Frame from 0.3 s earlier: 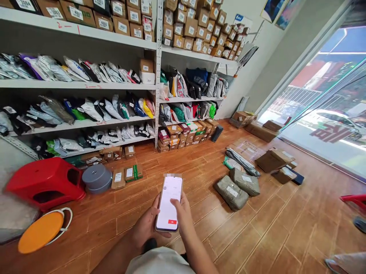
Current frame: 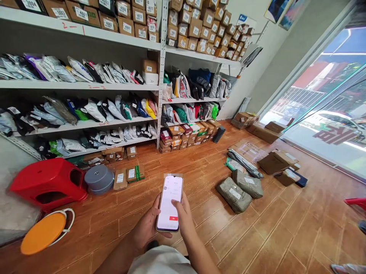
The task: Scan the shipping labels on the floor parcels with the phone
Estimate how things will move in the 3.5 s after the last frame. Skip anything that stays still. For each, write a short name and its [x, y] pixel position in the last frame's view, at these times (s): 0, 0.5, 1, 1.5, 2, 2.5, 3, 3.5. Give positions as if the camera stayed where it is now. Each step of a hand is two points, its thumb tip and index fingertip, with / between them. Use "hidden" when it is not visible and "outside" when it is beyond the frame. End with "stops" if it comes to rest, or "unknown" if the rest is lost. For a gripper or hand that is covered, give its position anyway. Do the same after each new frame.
smartphone: [170, 203] [169, 196] [171, 193] [170, 194] [170, 192] [166, 189] [161, 185] [163, 185]
left hand: [161, 208]/[161, 191] [161, 199]/[164, 185] [163, 197]/[164, 182] [164, 196]/[162, 183] [162, 195]/[163, 182] [158, 197]/[156, 181] [157, 190]/[157, 179] [153, 193]/[154, 179]
right hand: [172, 201]/[172, 190] [175, 201]/[169, 191] [168, 196]/[170, 188] [174, 208]/[170, 188] [173, 195]/[170, 186] [165, 184]/[164, 184] [166, 188]/[160, 181] [166, 185]/[162, 181]

